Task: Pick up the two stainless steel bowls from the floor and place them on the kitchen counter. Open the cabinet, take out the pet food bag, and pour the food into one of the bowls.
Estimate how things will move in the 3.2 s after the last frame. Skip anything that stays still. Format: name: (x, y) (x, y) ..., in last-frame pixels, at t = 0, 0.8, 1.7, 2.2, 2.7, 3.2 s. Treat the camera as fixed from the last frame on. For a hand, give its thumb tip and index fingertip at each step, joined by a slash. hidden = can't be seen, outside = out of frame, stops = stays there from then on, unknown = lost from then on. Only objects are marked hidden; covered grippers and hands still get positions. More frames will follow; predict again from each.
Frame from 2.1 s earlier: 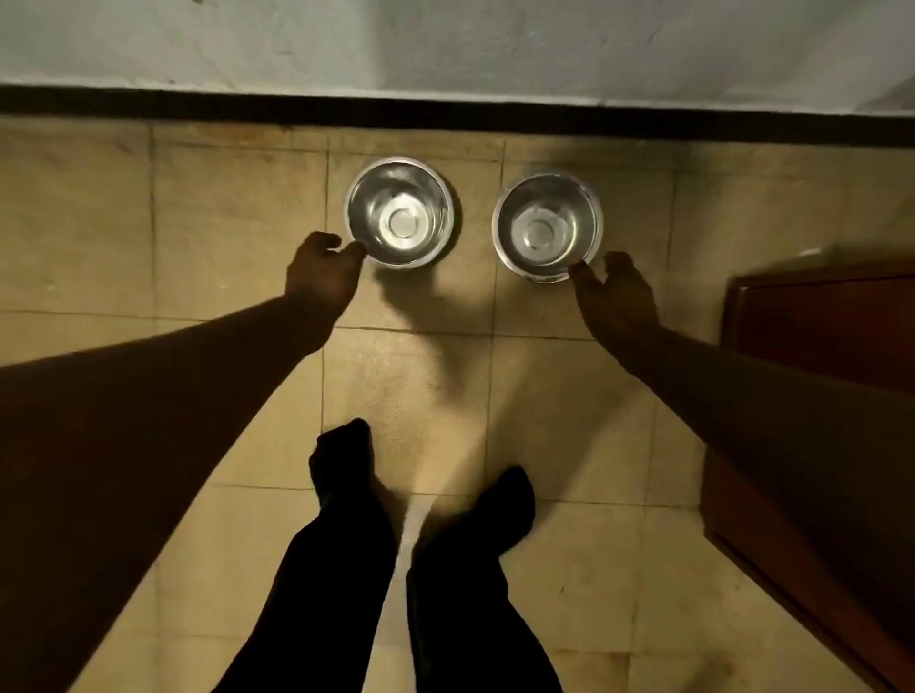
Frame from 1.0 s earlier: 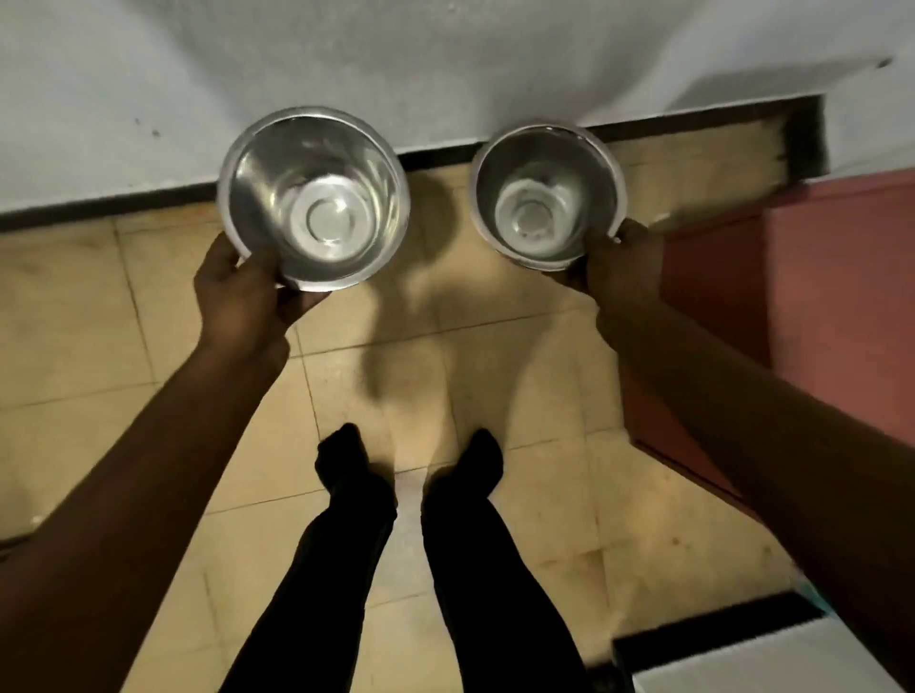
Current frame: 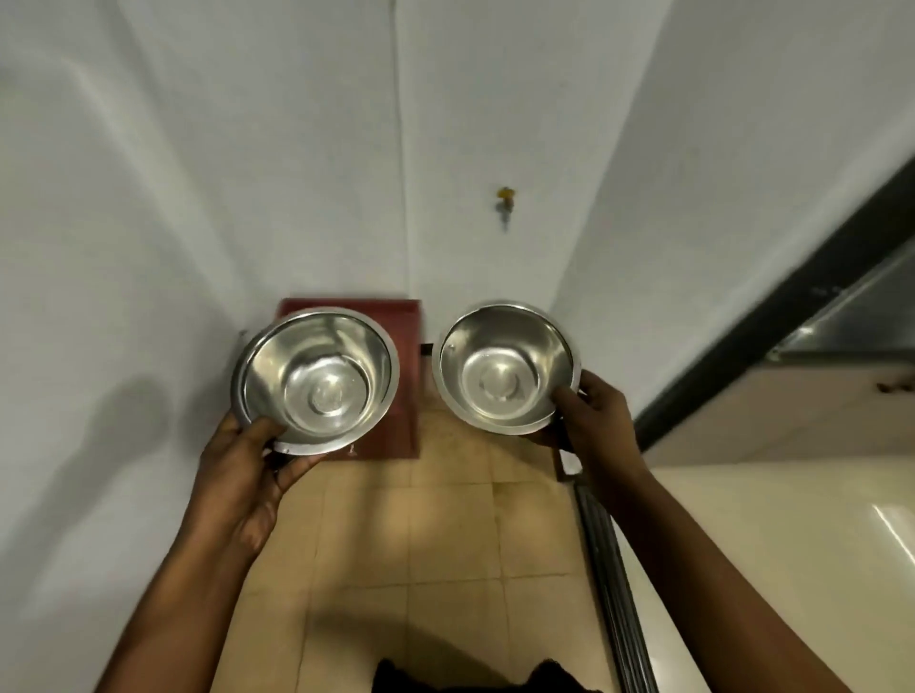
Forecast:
stainless steel bowl: (316, 380) (857, 446) outside outside outside (901, 309)
stainless steel bowl: (506, 367) outside outside outside outside outside
left hand: (303, 426)/(301, 382) (881, 469)/(886, 441) outside outside outside outside
right hand: (566, 399)/(555, 385) outside outside outside outside outside

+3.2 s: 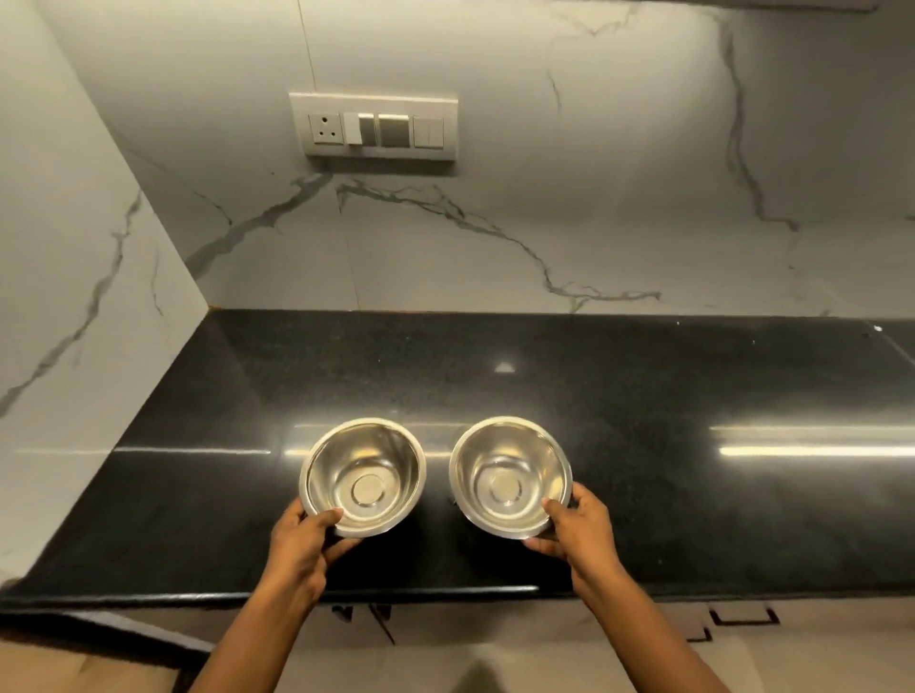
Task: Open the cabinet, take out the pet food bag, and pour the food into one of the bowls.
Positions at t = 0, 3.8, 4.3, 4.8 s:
left hand: (341, 515)/(329, 491) outside outside outside
right hand: (548, 504)/(546, 488) outside outside outside

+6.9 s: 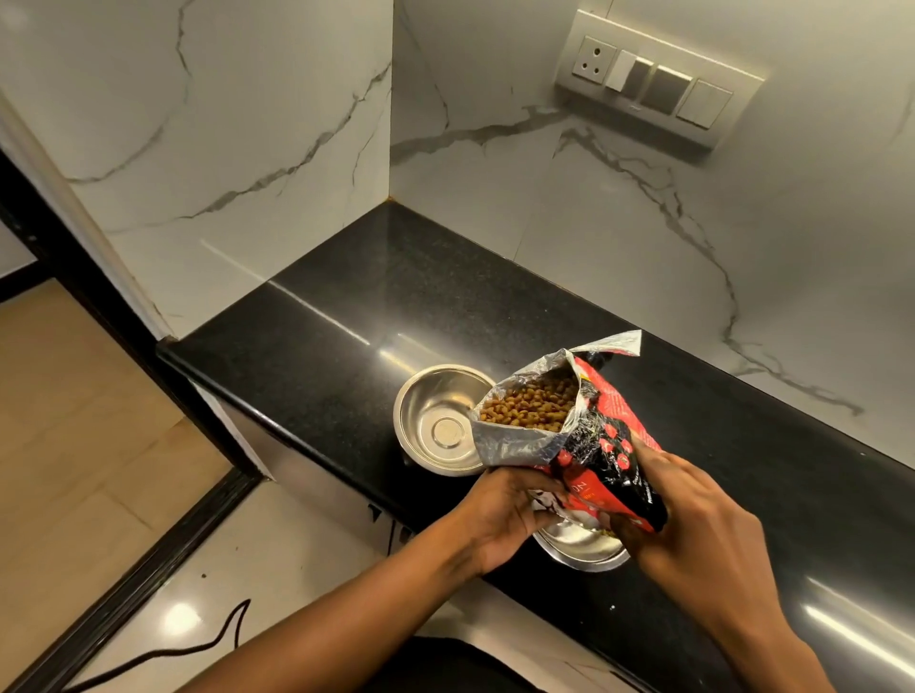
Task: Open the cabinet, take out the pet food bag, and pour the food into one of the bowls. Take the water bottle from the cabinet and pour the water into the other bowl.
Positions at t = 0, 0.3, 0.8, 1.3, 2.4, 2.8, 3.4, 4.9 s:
red pet food bag: (572, 436) (570, 436) (566, 441) (569, 442) (577, 448) (602, 444) outside outside
left hand: (564, 496)/(571, 481) (560, 499)/(571, 492) (562, 502)/(578, 494) (569, 503)/(585, 490) (572, 510)/(582, 498) (587, 507)/(588, 456) (852, 325)/outside outside
right hand: (615, 536)/(644, 444) (623, 536)/(644, 450) (623, 542)/(633, 444) (629, 548)/(637, 447) (630, 538)/(648, 454) (614, 538)/(652, 463) (703, 415)/(821, 349) outside

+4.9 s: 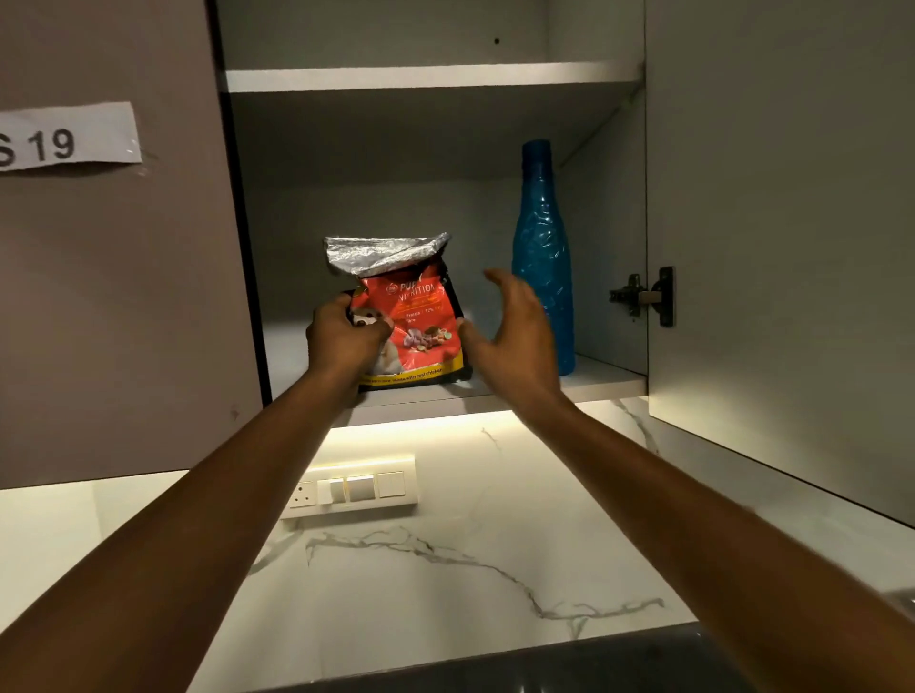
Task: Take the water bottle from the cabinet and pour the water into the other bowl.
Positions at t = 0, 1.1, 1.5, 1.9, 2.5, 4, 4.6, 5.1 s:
blue plastic water bottle: (543, 260) (596, 613) outside outside outside outside outside outside
left hand: (391, 325)/(380, 305) (493, 572)/(503, 553) outside outside outside outside outside outside
right hand: (462, 318)/(501, 270) outside outside outside outside outside outside outside

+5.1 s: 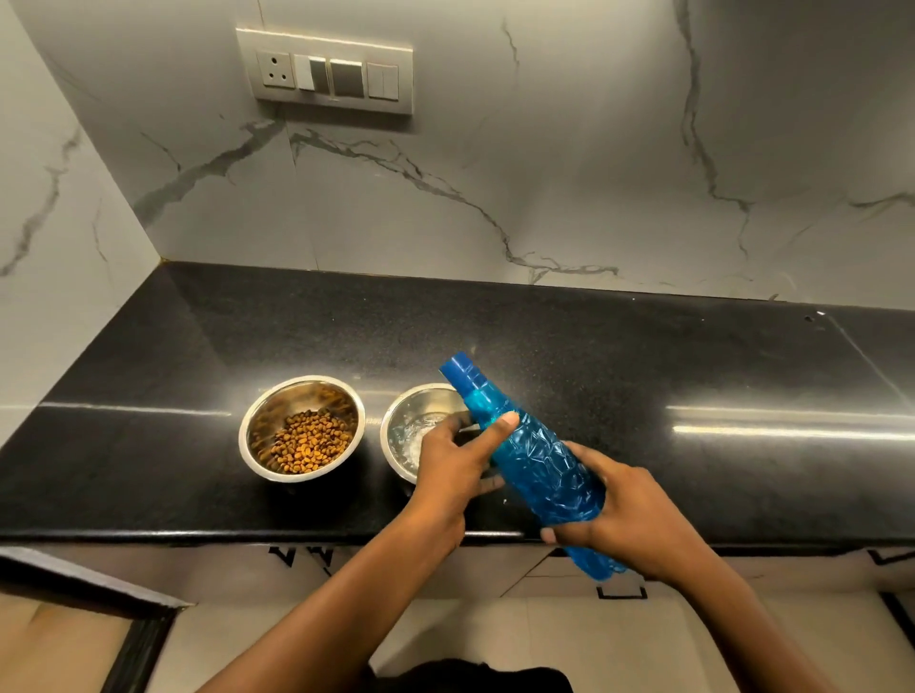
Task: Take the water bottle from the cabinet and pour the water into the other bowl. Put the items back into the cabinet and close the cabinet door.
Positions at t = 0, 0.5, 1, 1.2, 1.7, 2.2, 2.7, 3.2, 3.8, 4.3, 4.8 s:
blue plastic water bottle: (535, 464) (552, 178) outside outside outside outside outside outside hidden hidden hidden
left hand: (513, 418)/(496, 414) (582, 65)/(535, 41) outside outside outside outside unknown
right hand: (545, 543)/(545, 443) (513, 269)/(574, 172) outside outside outside outside unknown

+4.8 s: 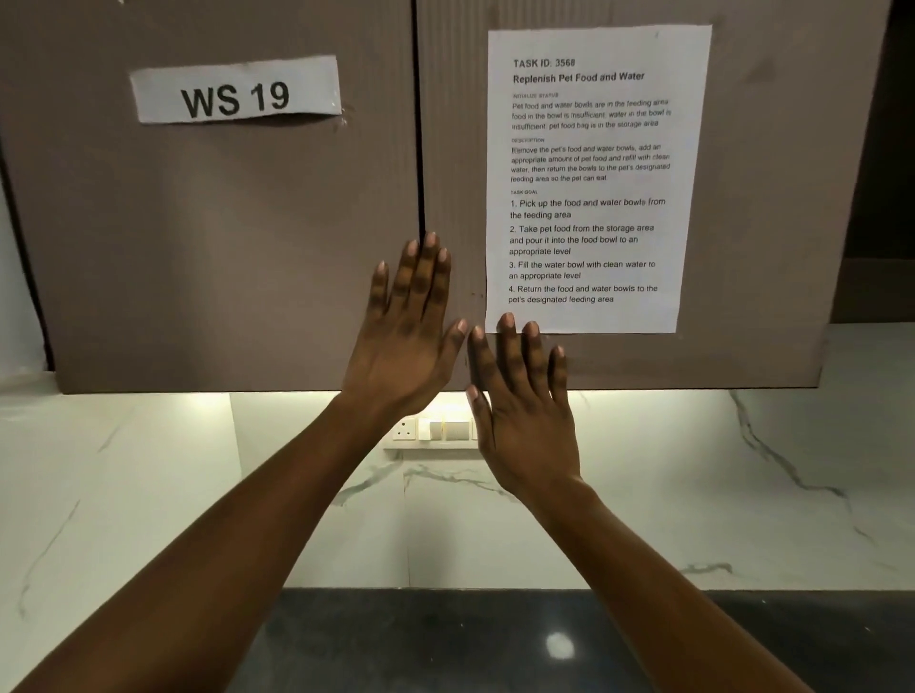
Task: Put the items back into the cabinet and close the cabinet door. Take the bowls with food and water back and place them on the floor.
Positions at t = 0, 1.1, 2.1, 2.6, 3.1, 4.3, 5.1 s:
left hand: (463, 321)/(436, 257) outside outside unknown
right hand: (481, 386)/(491, 329) outside outside outside outside outside outside

